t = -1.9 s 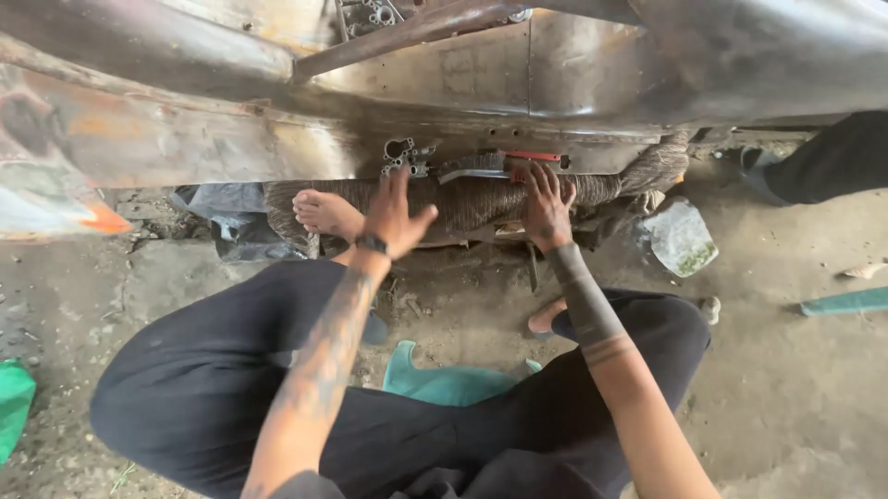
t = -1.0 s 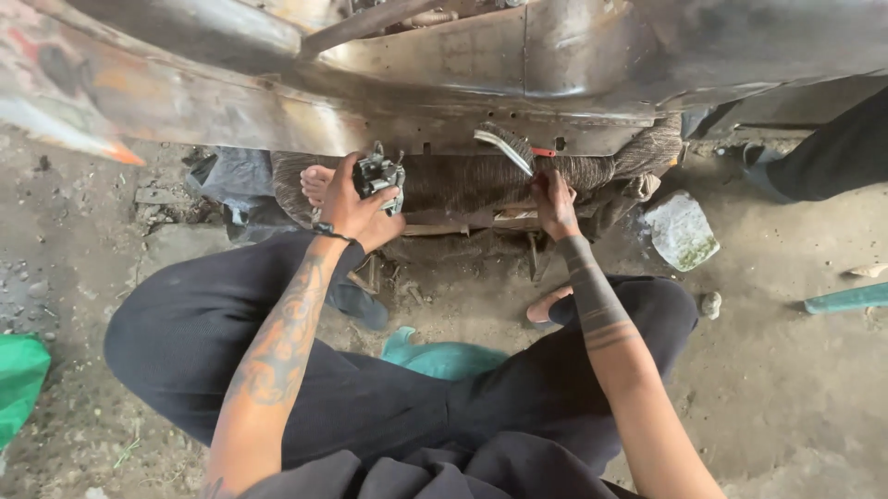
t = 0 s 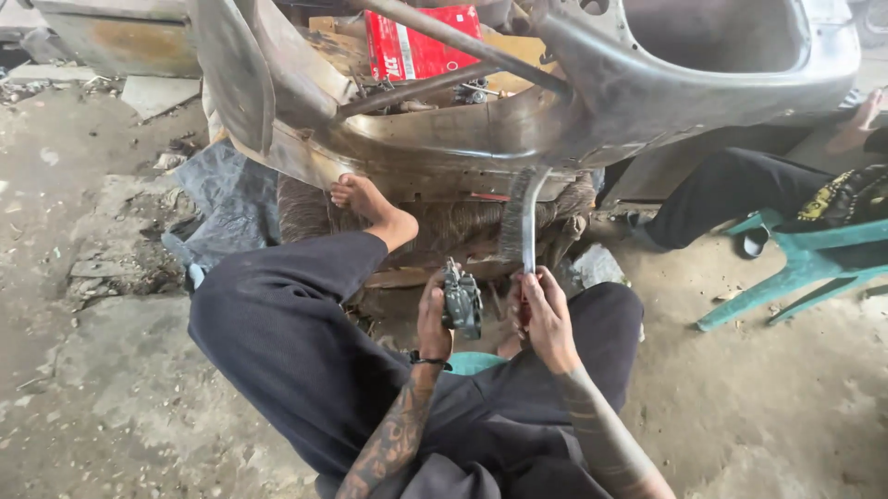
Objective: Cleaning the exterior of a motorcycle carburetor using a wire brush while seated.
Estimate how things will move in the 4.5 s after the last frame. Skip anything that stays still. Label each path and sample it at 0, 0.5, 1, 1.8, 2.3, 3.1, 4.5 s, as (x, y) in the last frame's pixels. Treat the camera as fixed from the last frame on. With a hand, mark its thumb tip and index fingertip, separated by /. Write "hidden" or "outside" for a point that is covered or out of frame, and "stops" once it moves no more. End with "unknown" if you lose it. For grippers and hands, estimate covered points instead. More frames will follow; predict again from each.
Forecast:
silver metal carburetor: (461, 301) (472, 301) (481, 312) (437, 318) (426, 323) (438, 320) (438, 321)
wire brush with red handle: (526, 240) (518, 245) (525, 234) (483, 290) (473, 319) (471, 320) (485, 312)
left hand: (436, 289)/(456, 271) (460, 286)/(461, 261) (470, 306)/(471, 281) (410, 293)/(445, 304) (408, 292)/(420, 300) (425, 300)/(434, 298) (416, 300)/(443, 306)
right hand: (529, 273)/(517, 284) (528, 278)/(522, 293) (533, 270)/(520, 278) (498, 312)/(496, 326) (493, 329)/(493, 327) (493, 331)/(495, 338) (498, 324)/(504, 339)

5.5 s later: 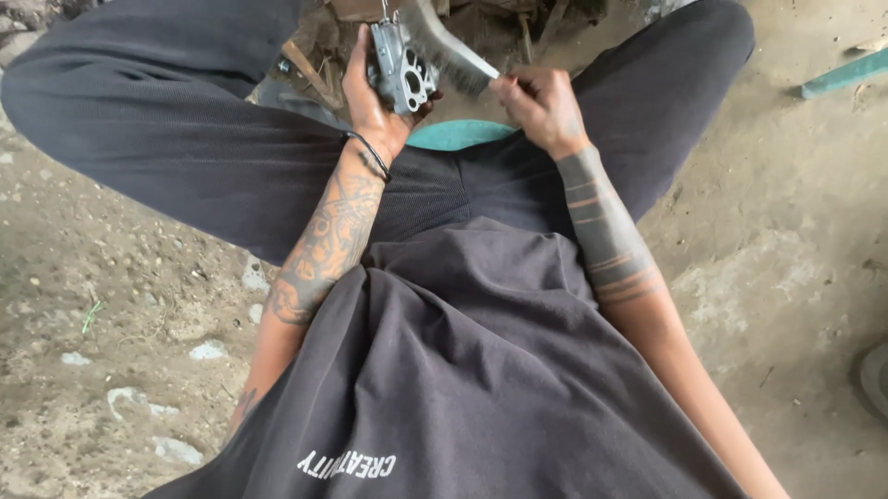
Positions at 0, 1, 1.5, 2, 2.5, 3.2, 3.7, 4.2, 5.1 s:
silver metal carburetor: (401, 69) (402, 62) (398, 67) (408, 62) (385, 56) (388, 56) (390, 61) (393, 60) (381, 41)
wire brush with red handle: (465, 55) (486, 34) (466, 51) (470, 55) (461, 68) (467, 61) (468, 54) (474, 52) (450, 50)
left hand: (361, 28)/(412, 46) (358, 26)/(416, 41) (355, 31)/(406, 26) (379, 22)/(396, 15) (349, 25)/(363, 10) (349, 14)/(384, 37) (351, 18)/(389, 42) (357, 16)/(388, 24) (342, 41)/(348, 0)
right hand: (493, 80)/(506, 105) (513, 61)/(524, 96) (499, 76)/(510, 107) (498, 77)/(501, 106) (492, 89)/(497, 119) (497, 85)/(502, 107) (497, 81)/(505, 106) (506, 79)/(507, 107) (472, 107)/(487, 142)

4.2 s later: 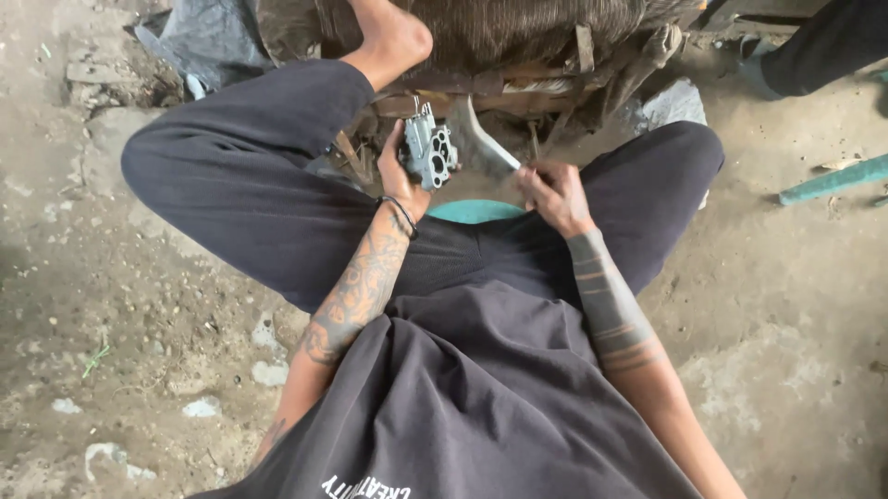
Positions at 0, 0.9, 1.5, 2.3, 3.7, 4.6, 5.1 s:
silver metal carburetor: (429, 150) (424, 136) (401, 131) (422, 160) (434, 172) (436, 160) (435, 160)
wire brush with red handle: (495, 148) (479, 145) (503, 156) (517, 110) (517, 126) (510, 133) (506, 146)
left hand: (405, 117)/(427, 124) (395, 133)/(402, 106) (385, 123)/(398, 95) (387, 133)/(432, 113) (421, 135)/(444, 140) (453, 165)/(433, 128) (452, 165)/(435, 127)
right hand: (520, 170)/(520, 191) (494, 188)/(504, 217) (508, 196)/(510, 223) (514, 151)/(513, 146) (542, 136)/(550, 152) (545, 132)/(554, 145) (531, 144)/(538, 159)

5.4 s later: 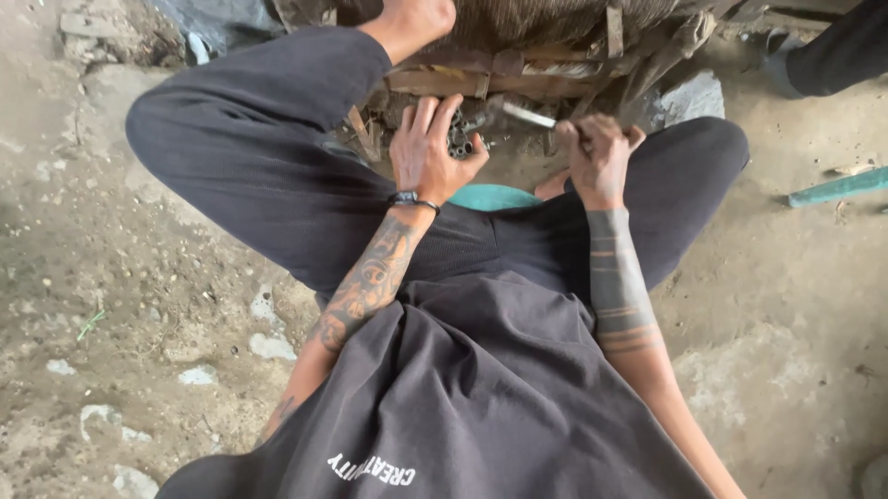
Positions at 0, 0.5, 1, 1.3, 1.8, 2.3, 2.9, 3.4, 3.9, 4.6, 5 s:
silver metal carburetor: (459, 134) (456, 132) (458, 134) (460, 135) (453, 128) (450, 131) (454, 156) (454, 157) (454, 156) (454, 155) (445, 144)
wire brush with red handle: (533, 118) (535, 120) (535, 116) (539, 115) (541, 113) (546, 105) (536, 111) (537, 113) (539, 114) (517, 149) (494, 169)
left hand: (474, 141)/(461, 97) (467, 133)/(454, 99) (471, 134)/(461, 99) (470, 136)/(462, 100) (464, 131)/(453, 93) (461, 129)/(453, 95) (448, 121)/(450, 132) (442, 119)/(449, 138) (444, 117)/(444, 135) (448, 114)/(460, 118) (433, 112)/(435, 125)
right hand: (568, 117)/(574, 132) (557, 123)/(566, 130) (563, 121)/(581, 151) (564, 121)/(576, 135) (564, 119)/(574, 130) (567, 114)/(585, 132) (577, 108)/(588, 114) (561, 115)/(571, 125) (564, 119)/(573, 134) (534, 147)/(541, 150) (511, 166)/(524, 158)

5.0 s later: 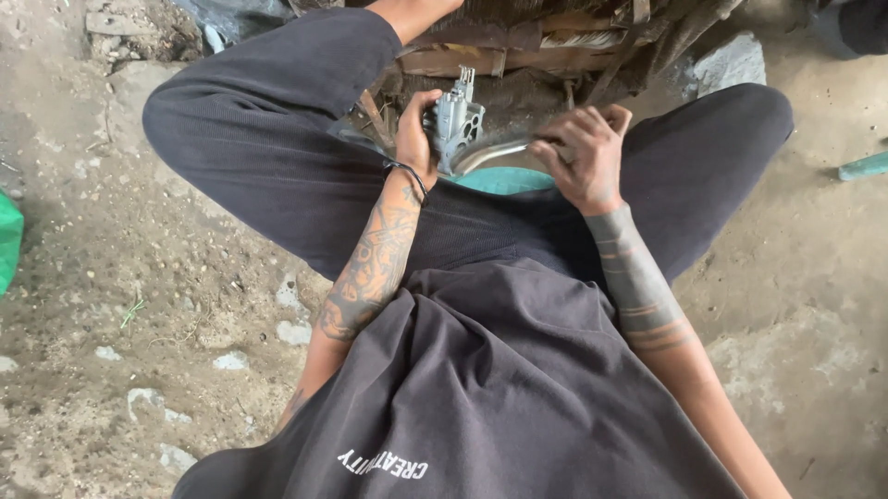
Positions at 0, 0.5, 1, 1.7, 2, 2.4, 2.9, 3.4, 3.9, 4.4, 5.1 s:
wire brush with red handle: (505, 150) (484, 168) (481, 163) (506, 135) (521, 121) (515, 127) (492, 160) (507, 124) (505, 136) (485, 156) (474, 171)
left hand: (441, 92)/(444, 107) (424, 88)/(460, 96) (435, 95)/(448, 102) (439, 91)/(445, 104) (445, 94)/(450, 103) (444, 95)/(450, 101) (439, 93)/(447, 99) (432, 93)/(447, 102) (435, 93)/(453, 103) (437, 95)/(447, 105) (435, 96)/(442, 107)
right hand: (523, 146)/(536, 137) (498, 167)/(513, 152) (501, 161)/(514, 151) (522, 140)/(534, 137) (543, 121)/(552, 123) (540, 128)/(549, 130) (508, 157)/(521, 153) (531, 125)/(536, 134) (532, 129)/(539, 137) (508, 154)/(521, 144) (495, 170)/(506, 154)

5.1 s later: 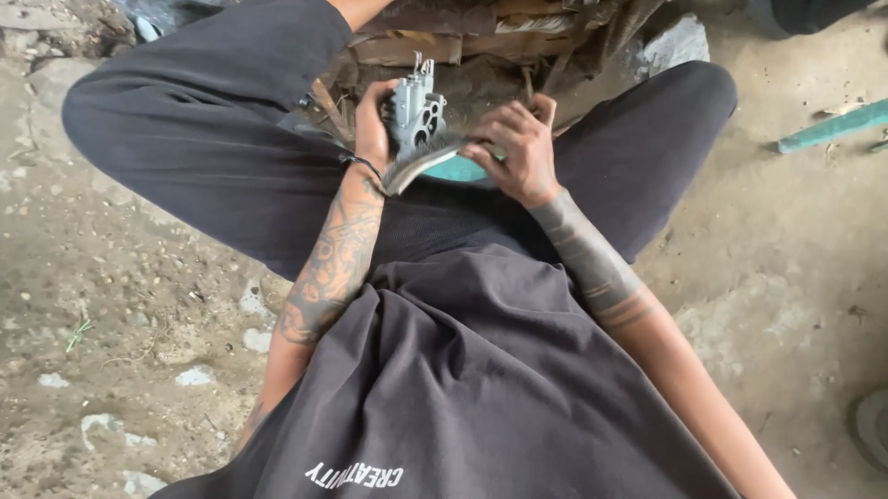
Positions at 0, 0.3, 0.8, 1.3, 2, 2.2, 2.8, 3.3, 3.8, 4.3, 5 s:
silver metal carburetor: (416, 112) (418, 109) (422, 112) (417, 113) (415, 111) (411, 111) (423, 109) outside outside outside outside
wire brush with red handle: (437, 155) (449, 146) (458, 130) (479, 102) (471, 107) (454, 124) (629, 57) (575, 19) outside outside outside
left hand: (391, 81)/(400, 92) (394, 80)/(406, 94) (397, 79)/(412, 85) (394, 79)/(416, 84) (392, 76)/(407, 88) (387, 78)/(405, 90) (404, 69)/(428, 75) outside outside outside outside
right hand: (459, 153)/(468, 137) (471, 143)/(481, 132) (481, 127)/(493, 119) (502, 101)/(510, 110) (494, 106)/(501, 111) (478, 124)/(489, 121) (627, 68)/(599, 83) (569, 51)/(548, 68) outside outside outside

